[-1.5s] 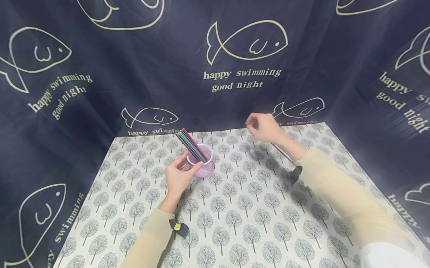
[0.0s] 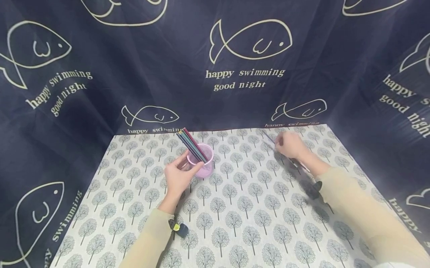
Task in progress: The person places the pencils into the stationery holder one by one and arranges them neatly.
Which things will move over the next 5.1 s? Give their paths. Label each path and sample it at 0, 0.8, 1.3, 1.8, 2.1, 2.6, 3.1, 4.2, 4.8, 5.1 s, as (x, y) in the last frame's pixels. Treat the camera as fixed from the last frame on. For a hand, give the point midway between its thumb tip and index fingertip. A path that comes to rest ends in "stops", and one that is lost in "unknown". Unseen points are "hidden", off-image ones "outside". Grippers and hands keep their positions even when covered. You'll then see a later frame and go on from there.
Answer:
dark gray pencil: (278, 146) (235, 114) (209, 123) (203, 136) (200, 140) (198, 144) (195, 144) hidden hidden hidden
right hand: (281, 143) (240, 114) (215, 124) (207, 136) (205, 140) (202, 143) (200, 146) (251, 123) (282, 136) (288, 147)

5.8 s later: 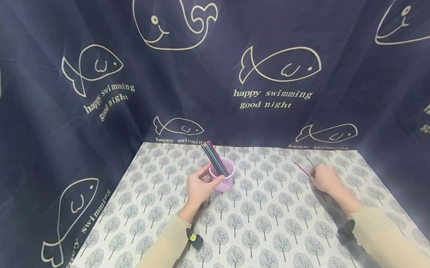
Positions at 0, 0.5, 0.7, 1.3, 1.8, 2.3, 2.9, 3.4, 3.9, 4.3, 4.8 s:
red pencil: (310, 176) (296, 156) (289, 145) (255, 129) (229, 144) (224, 155) (220, 157) stops
right hand: (317, 176) (301, 155) (293, 145) (260, 132) (235, 145) (228, 156) (225, 158) (230, 156) (259, 139) (293, 133) (310, 142)

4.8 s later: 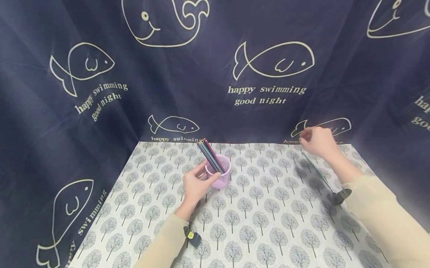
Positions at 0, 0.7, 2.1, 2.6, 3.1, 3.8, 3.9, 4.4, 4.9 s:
light teal pencil: (318, 173) (318, 173) (313, 167) (279, 138) (257, 126) (226, 141) (223, 145) (219, 154) (217, 156)
right hand: (305, 138) (320, 153) (317, 161) (284, 135) (262, 125) (231, 141) (229, 145) (224, 155) (221, 157)

